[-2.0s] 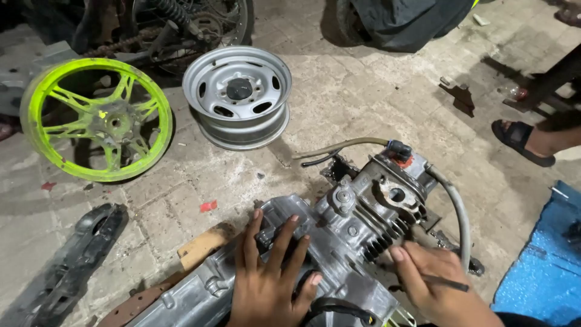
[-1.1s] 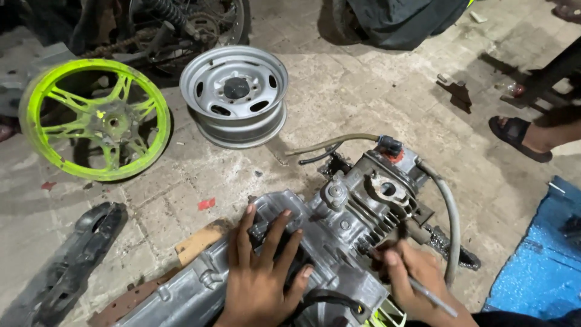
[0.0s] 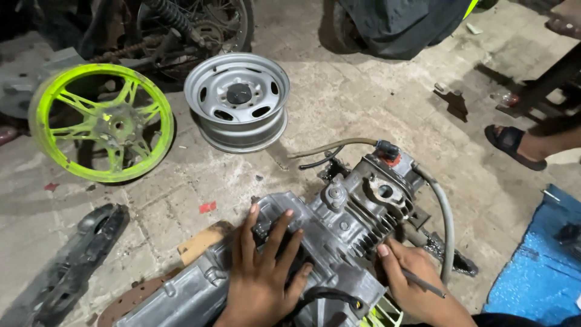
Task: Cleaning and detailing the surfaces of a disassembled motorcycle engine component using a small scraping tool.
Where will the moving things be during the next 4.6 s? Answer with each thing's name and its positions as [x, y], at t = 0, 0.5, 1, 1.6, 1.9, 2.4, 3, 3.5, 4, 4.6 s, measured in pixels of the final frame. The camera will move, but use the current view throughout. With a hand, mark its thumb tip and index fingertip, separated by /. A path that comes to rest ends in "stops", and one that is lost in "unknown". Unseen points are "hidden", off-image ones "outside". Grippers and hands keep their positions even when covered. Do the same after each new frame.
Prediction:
thin metal scraping tool: [407, 273] [412, 272] [408, 276] [410, 274] [410, 277] [410, 277] [452, 280] [409, 275] [396, 268] [416, 283]
right hand: [383, 247]/[383, 270] [388, 243]/[380, 263] [380, 249]/[381, 272] [384, 248]/[380, 266] [383, 249]/[381, 271] [381, 248]/[376, 267] [421, 249]/[411, 266] [378, 246]/[384, 266] [371, 237]/[372, 258] [388, 254]/[394, 277]

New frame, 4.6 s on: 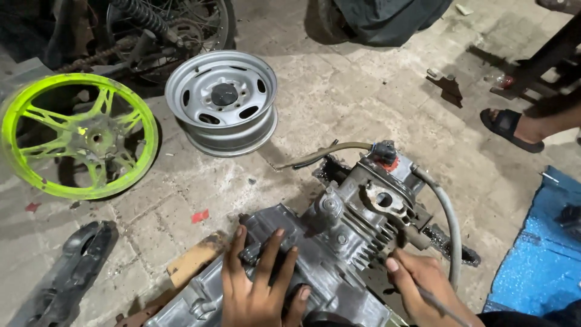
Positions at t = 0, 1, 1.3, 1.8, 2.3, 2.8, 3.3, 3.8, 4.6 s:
thin metal scraping tool: [422, 292] [421, 300] [428, 308] [435, 306] [442, 301] [418, 292] [417, 294] [421, 296] hidden
right hand: [390, 262]/[398, 285] [396, 279]/[384, 286] [401, 288]/[405, 295] [406, 289]/[400, 294] [412, 282]/[405, 293] [392, 273]/[380, 285] [391, 276]/[391, 285] [393, 275]/[397, 287] [379, 283]/[369, 280]

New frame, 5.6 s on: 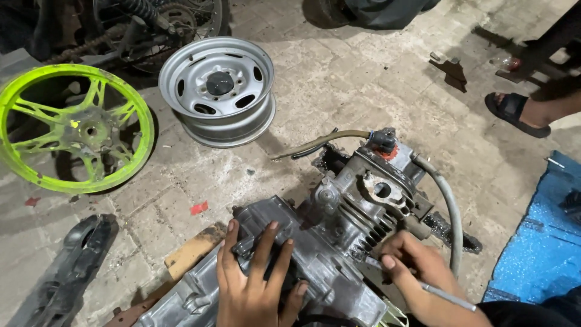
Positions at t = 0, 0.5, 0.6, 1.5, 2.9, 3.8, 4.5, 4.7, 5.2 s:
thin metal scraping tool: [419, 284] [395, 295] [394, 295] [402, 288] [399, 296] [401, 295] [402, 295] [392, 289] [411, 291]
right hand: [385, 260]/[387, 267] [369, 277]/[391, 293] [369, 278]/[392, 295] [373, 272]/[392, 294] [369, 275]/[387, 296] [375, 273]/[395, 293] [368, 273]/[395, 293] [370, 276]/[381, 291] [372, 265]/[392, 289]

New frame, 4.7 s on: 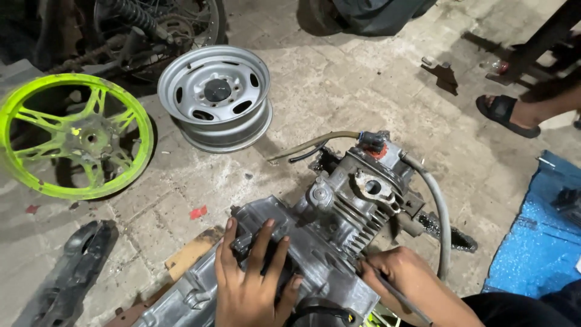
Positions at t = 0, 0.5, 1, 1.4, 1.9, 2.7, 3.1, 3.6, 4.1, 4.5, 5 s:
thin metal scraping tool: [387, 284] [403, 285] [390, 285] [402, 285] [438, 271] [420, 275] [415, 270] [412, 270] [408, 268] [413, 275] [417, 272]
right hand: [365, 273]/[376, 287] [366, 261]/[386, 283] [370, 270]/[379, 278] [366, 267]/[384, 285] [397, 246]/[411, 270] [383, 242]/[391, 260] [387, 244]/[398, 261] [380, 246]/[392, 265] [373, 241]/[384, 257] [380, 245]/[389, 263] [382, 241]/[395, 266]

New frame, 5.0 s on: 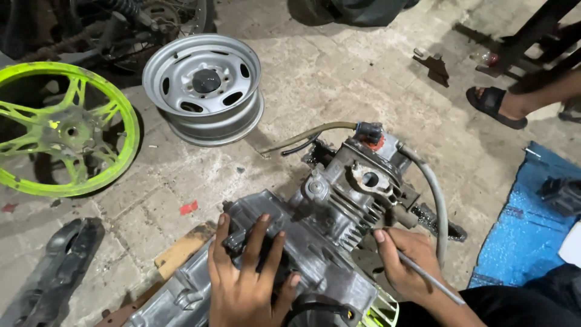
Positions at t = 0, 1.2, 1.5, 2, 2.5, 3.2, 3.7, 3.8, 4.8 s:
thin metal scraping tool: [412, 265] [402, 258] [404, 260] [407, 260] [403, 261] [406, 260] [425, 254] [425, 253] [398, 240]
right hand: [377, 235]/[390, 259] [367, 229]/[376, 259] [373, 234]/[393, 263] [373, 233]/[384, 261] [372, 232]/[382, 260] [369, 229]/[379, 256] [389, 232]/[388, 236] [401, 235]/[390, 239] [378, 225]/[373, 241]

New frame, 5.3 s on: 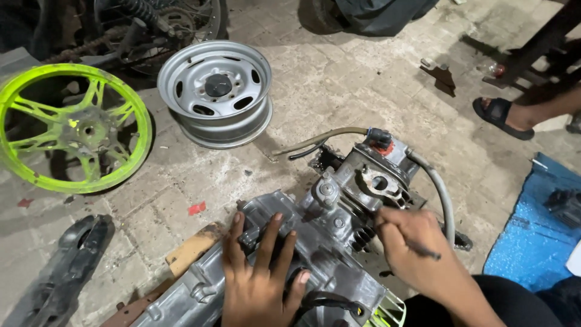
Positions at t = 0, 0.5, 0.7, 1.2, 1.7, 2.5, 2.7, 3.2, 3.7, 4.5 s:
thin metal scraping tool: [409, 243] [417, 250] [390, 231] [391, 237] [398, 248] [387, 250] [404, 252] [417, 258] [410, 257] [407, 259]
right hand: [387, 224]/[388, 250] [395, 234]/[392, 254] [376, 219]/[370, 231] [375, 223]/[372, 238] [381, 230]/[375, 242] [369, 230]/[365, 244] [385, 234]/[376, 247] [394, 238]/[393, 261] [386, 235]/[385, 255] [388, 240]/[381, 250]

